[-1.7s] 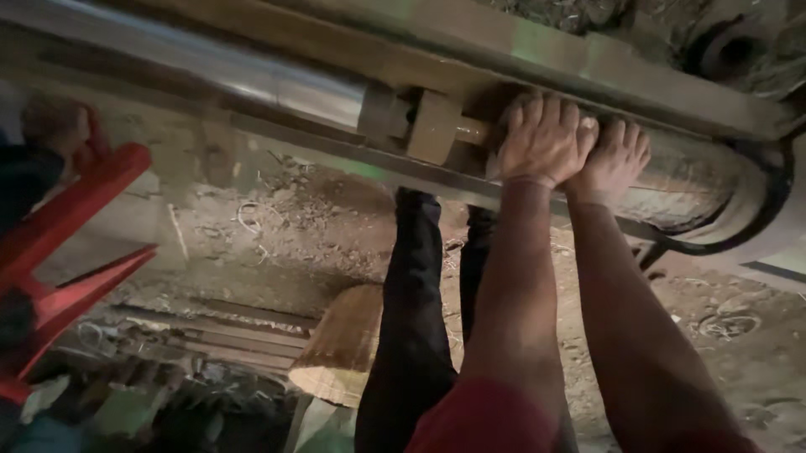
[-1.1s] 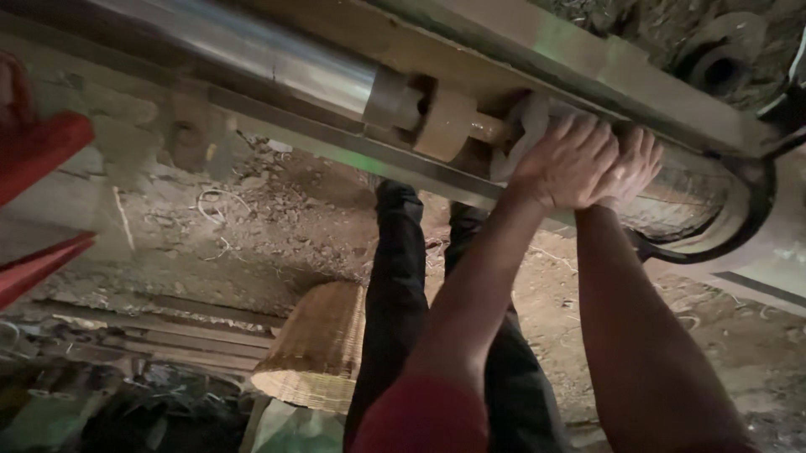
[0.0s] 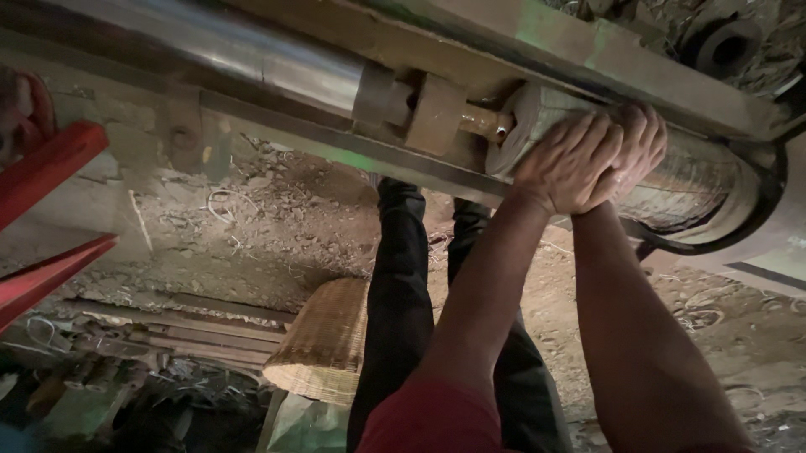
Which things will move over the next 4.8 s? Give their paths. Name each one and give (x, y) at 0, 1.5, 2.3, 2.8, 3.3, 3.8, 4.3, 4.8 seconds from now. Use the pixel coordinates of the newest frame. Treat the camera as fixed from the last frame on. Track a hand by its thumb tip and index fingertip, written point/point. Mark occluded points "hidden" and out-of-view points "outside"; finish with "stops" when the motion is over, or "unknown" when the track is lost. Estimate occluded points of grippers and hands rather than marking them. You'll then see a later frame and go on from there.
left hand: (624, 169)/(620, 117) (627, 158)/(618, 120) (627, 159)/(622, 114) (627, 159)/(620, 114) (624, 156)/(620, 115) (524, 317)/(523, 310) (521, 300)/(528, 299) (519, 298)/(525, 304)
right hand: (595, 113)/(628, 100) (604, 100)/(644, 87) (604, 100)/(644, 89) (602, 103)/(638, 89) (602, 107)/(634, 95) (603, 116)/(628, 103) (599, 121)/(620, 106) (605, 114)/(630, 105)

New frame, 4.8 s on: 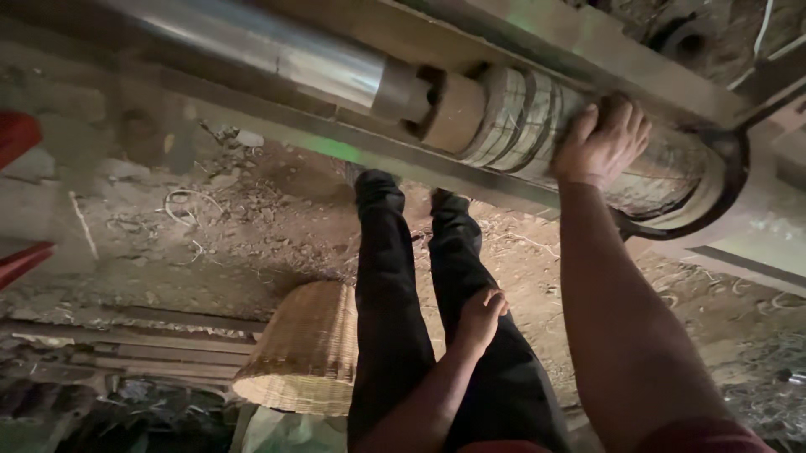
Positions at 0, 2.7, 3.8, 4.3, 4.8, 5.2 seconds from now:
dark metal rod: hidden (370, 157) (366, 189) (439, 230) (454, 246) (457, 249)
left hand: (504, 291)/(509, 296) (299, 103)/(299, 109) (320, 173)/(312, 165) (433, 267)/(421, 271) (460, 289)/(442, 288) (466, 292)/(448, 291)

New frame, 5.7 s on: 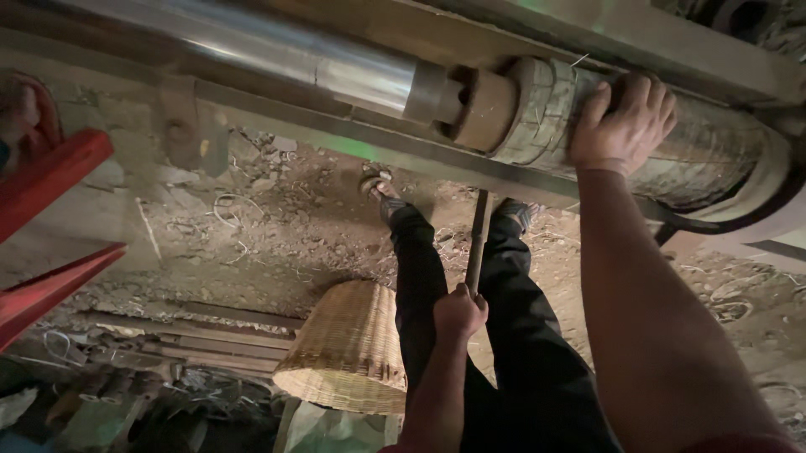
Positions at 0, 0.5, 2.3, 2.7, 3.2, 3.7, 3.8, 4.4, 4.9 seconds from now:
dark metal rod: (477, 245) (476, 243) (466, 252) (468, 249) (476, 247) (476, 250) (474, 253) (471, 251) (454, 240)
left hand: (482, 287)/(466, 289) (478, 287)/(462, 287) (469, 295)/(456, 297) (470, 294)/(457, 294) (474, 288)/(458, 286) (475, 289)/(459, 287) (474, 288)/(459, 287) (470, 286)/(456, 283) (460, 279)/(447, 282)
right hand: (602, 91)/(624, 78) (604, 94)/(624, 83) (587, 57)/(615, 42) (547, 79)/(601, 35) (490, 112)/(550, 52) (468, 111)/(523, 62) (467, 126)/(519, 74) (450, 137)/(539, 89) (469, 130)/(540, 80)

